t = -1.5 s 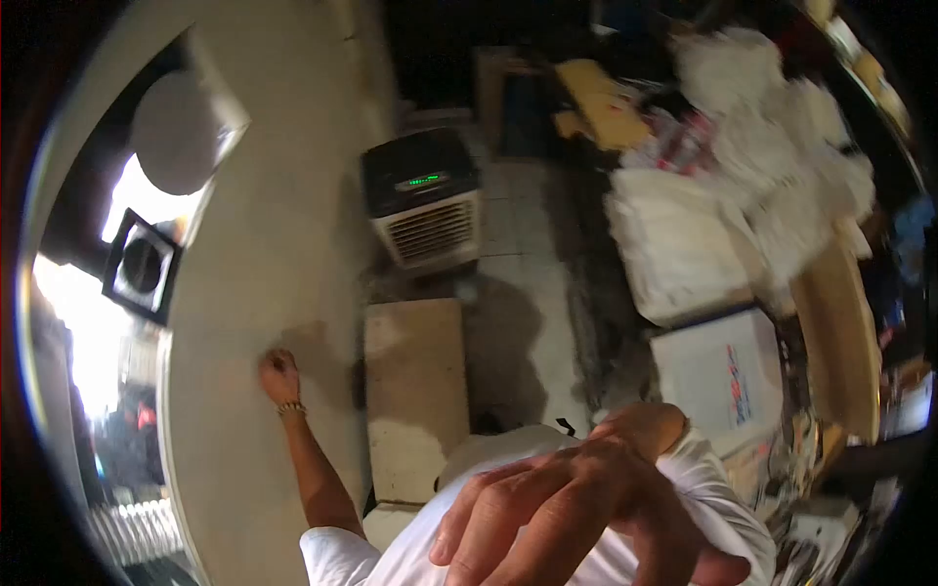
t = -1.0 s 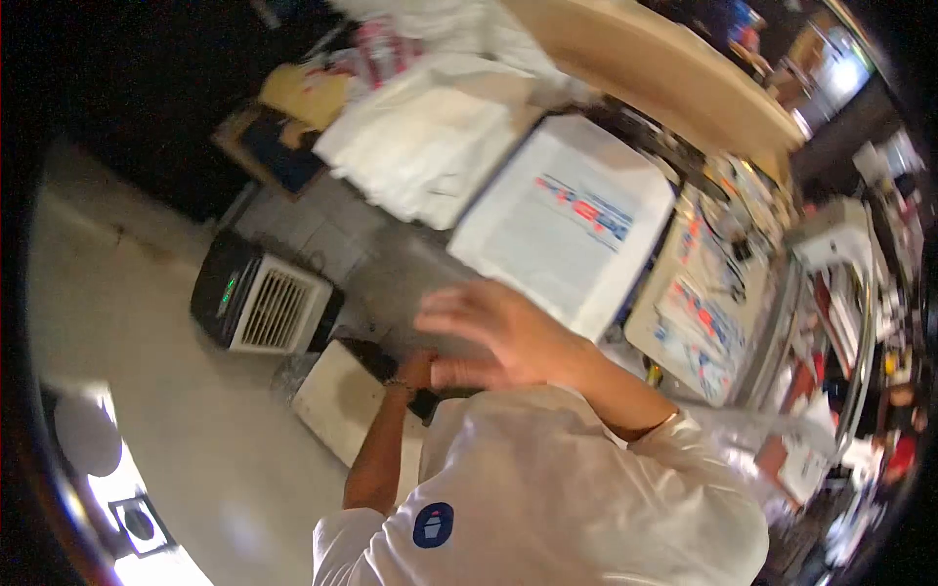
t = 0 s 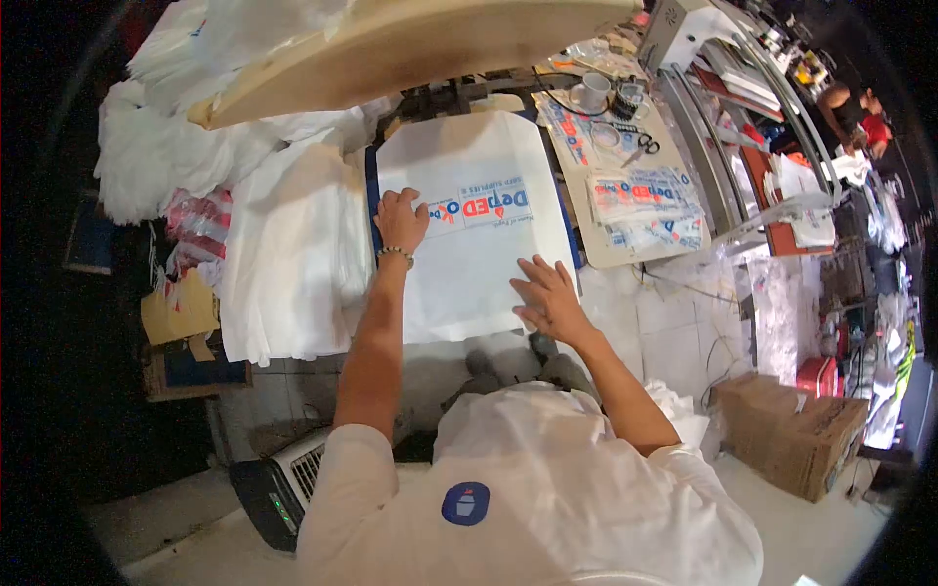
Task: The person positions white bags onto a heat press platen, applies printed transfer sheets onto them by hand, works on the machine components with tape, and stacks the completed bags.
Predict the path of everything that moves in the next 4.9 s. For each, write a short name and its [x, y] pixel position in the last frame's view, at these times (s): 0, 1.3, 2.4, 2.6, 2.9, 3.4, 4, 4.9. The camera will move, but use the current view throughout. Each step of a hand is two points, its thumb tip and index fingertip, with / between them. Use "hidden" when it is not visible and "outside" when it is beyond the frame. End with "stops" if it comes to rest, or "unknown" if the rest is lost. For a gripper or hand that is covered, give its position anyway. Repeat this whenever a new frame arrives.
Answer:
white tote bag: [472, 223] [472, 223] [474, 221] [476, 229] [478, 230] [738, 370] [651, 465] [651, 474]
clear transfer backing film: [475, 207] [472, 208] [496, 249] [507, 327] hidden hidden hidden hidden
left hand: [423, 204]/[411, 191] [473, 239]/[472, 240] [510, 289]/[505, 288] [506, 385]/[507, 378] [476, 381]/[479, 369] [437, 376]/[436, 370] [477, 353]/[476, 352] [497, 374]/[491, 366]
right hand: [520, 309]/[515, 278] [562, 275]/[569, 266] [566, 267]/[568, 264] [574, 230]/[573, 234] [534, 219]/[529, 186] [729, 412]/[754, 421] [633, 465]/[629, 486] [646, 449]/[656, 461]

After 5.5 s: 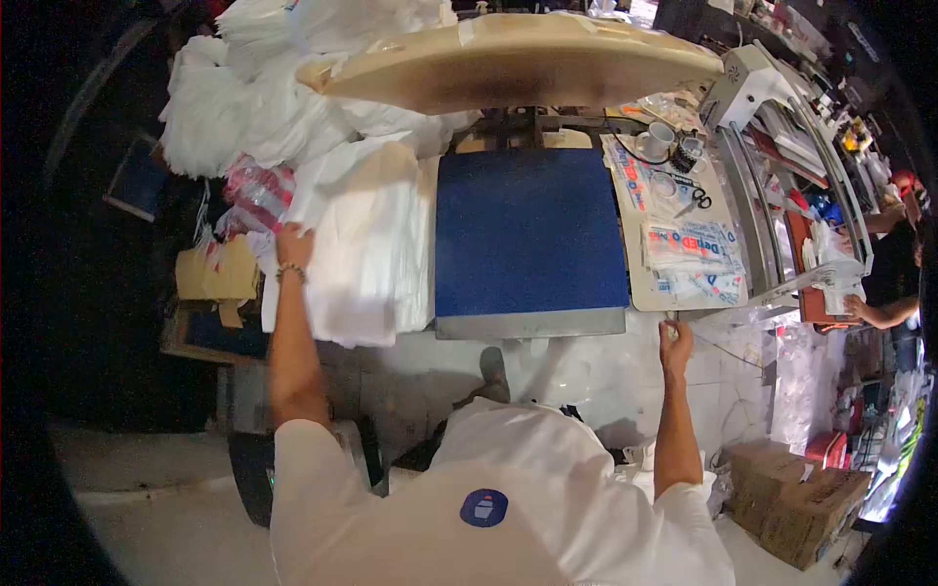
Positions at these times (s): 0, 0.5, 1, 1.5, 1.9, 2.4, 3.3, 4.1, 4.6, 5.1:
white tote bag: [349, 242] [350, 247] [332, 248] [359, 292] [504, 253] [535, 252] stops
printed logo transfer sheet: [689, 245] [689, 245] [692, 246] [686, 252] [673, 254] [668, 252] [540, 224] [539, 230] [536, 224] [636, 195]
left hand: [311, 226]/[297, 223] [282, 228]/[261, 225] [268, 241]/[260, 222] [282, 371]/[286, 338] [398, 264]/[398, 243] [471, 222]/[467, 216] [472, 229]/[451, 211] [467, 234]/[448, 213] [474, 232]/[455, 216] [476, 228]/[459, 202]
right hand: [662, 322]/[667, 319] [647, 274]/[660, 250] [656, 269]/[665, 250] [669, 263]/[672, 261] [681, 257]/[688, 262] [690, 244]/[693, 247] [510, 262]/[510, 247] [529, 266]/[530, 238] [520, 249]/[533, 215] [675, 199]/[668, 200]

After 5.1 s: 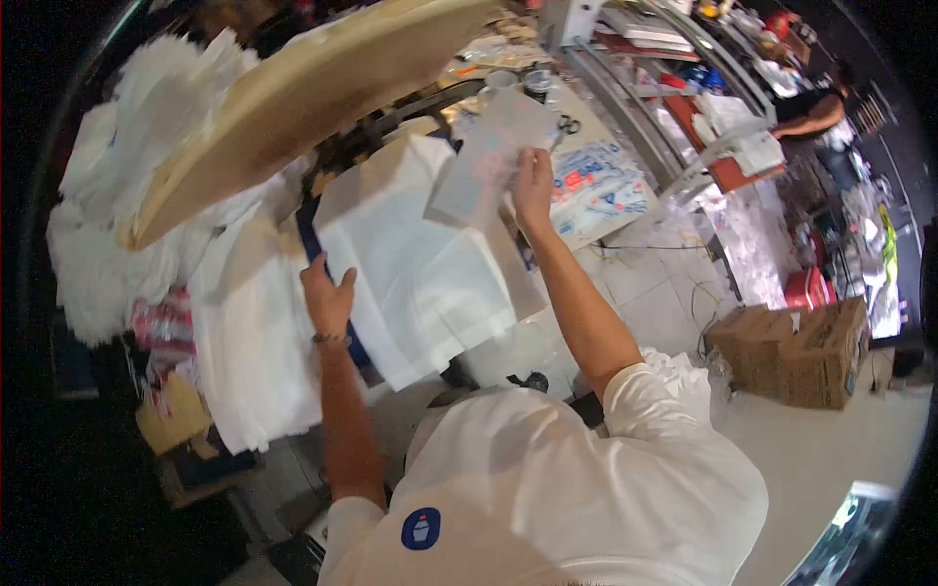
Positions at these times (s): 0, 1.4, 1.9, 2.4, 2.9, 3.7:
white tote bag: [418, 261] [428, 261] [470, 324] [514, 325] stops
printed logo transfer sheet: [491, 158] [573, 177] stops
heat press upper platen with handle: [300, 103] [287, 134] [435, 254] [468, 259] [459, 248] [452, 248]
right hand: [527, 147]/[522, 150] [501, 310]/[492, 313] [496, 327]/[496, 332] [502, 339]/[494, 335] [505, 337]/[495, 333] [489, 342]/[487, 337]

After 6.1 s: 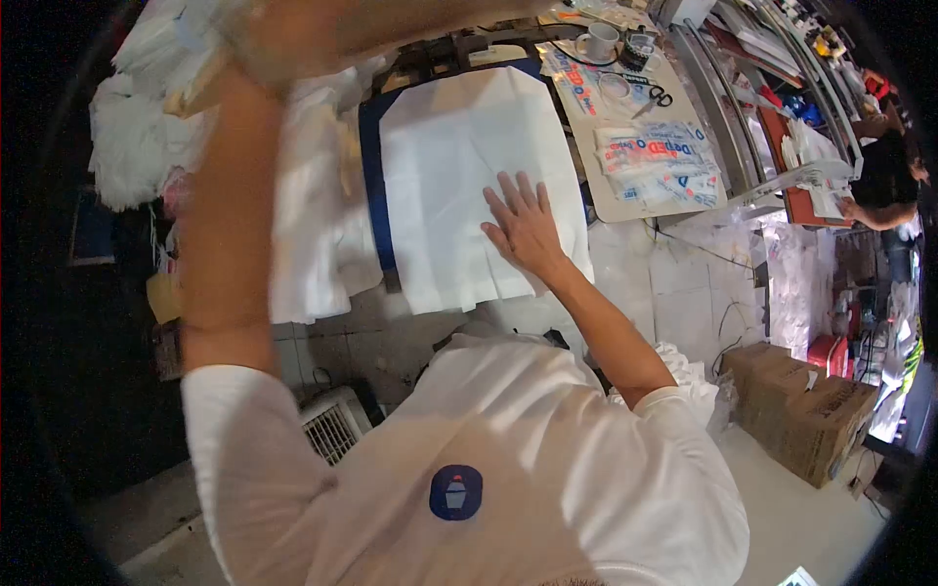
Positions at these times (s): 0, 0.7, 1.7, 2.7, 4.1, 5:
printed logo transfer sheet: [652, 149] [652, 149] [646, 149] [639, 160] [574, 152] [465, 165]
heat press upper platen with handle: [388, 26] outside stops
left hand: [552, 33]/[558, 12] [421, 149]/[399, 127] [394, 167]/[373, 161] [386, 168]/[367, 162] [441, 150]/[419, 128] [424, 173]/[411, 150]
right hand: [487, 223]/[489, 187] [565, 194]/[566, 182] [605, 168]/[613, 158] [627, 157]/[630, 157] [582, 138]/[587, 126] [509, 193]/[512, 182]

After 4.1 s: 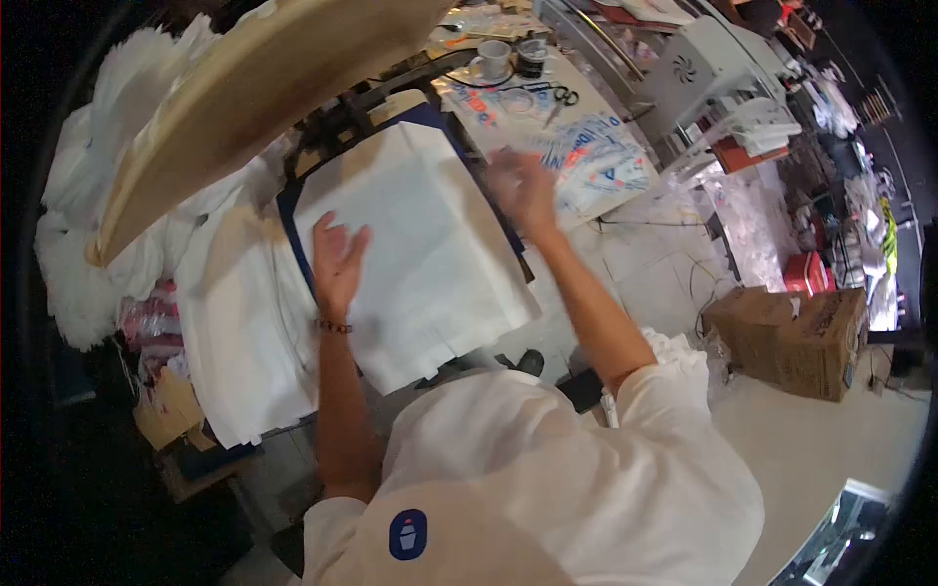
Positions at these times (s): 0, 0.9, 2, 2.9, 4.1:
printed logo transfer sheet: [491, 188] [388, 235] [397, 235] hidden hidden
heat press upper platen with handle: [256, 105] [256, 105] [279, 75] [445, 235] [414, 239]
left hand: [361, 230]/[336, 212] [355, 252]/[335, 232] unknown
right hand: [494, 175]/[496, 161] [440, 250]/[439, 239] [446, 246]/[450, 233] [633, 288]/[628, 289] unknown

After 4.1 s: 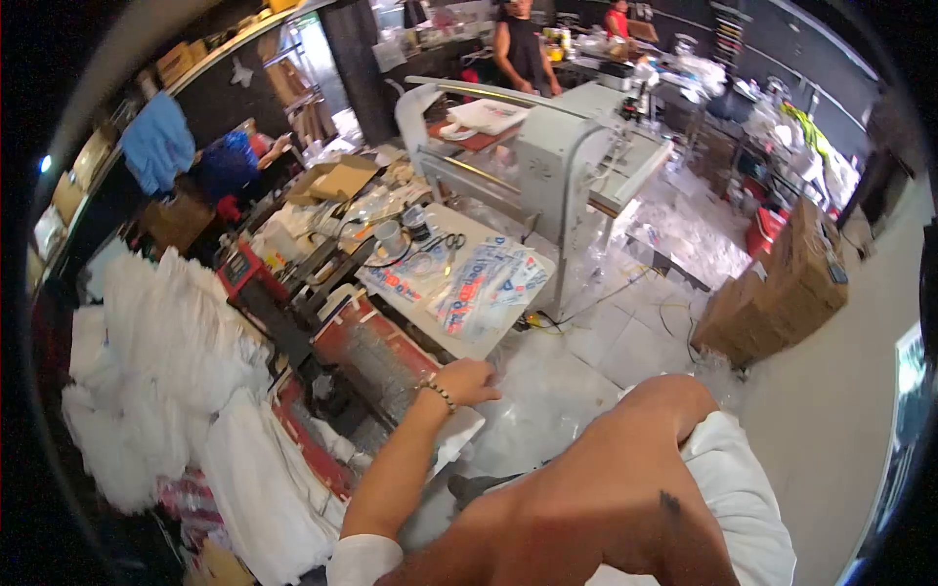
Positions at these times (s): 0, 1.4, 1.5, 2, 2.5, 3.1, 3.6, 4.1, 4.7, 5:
heat press upper platen with handle: [363, 396] [355, 394] [355, 394] [355, 394] [355, 394] [355, 394] [355, 394] [369, 401] [361, 385] [334, 407]
left hand: [497, 395]/[485, 381] [502, 408]/[495, 392] [502, 408]/[495, 392] [503, 408]/[494, 391] [504, 410]/[495, 393] [507, 413]/[500, 393] [488, 390]/[483, 366] [310, 387]/[300, 382] [228, 350]/[231, 339] [100, 351]/[109, 309]
right hand: outside [376, 480]/[380, 462] [377, 479]/[380, 461] [378, 481]/[376, 462] [385, 482]/[380, 460] [389, 483]/[389, 463] [385, 496]/[387, 478] [380, 496]/[390, 474] [267, 487]/[305, 443] [156, 420]/[166, 379]

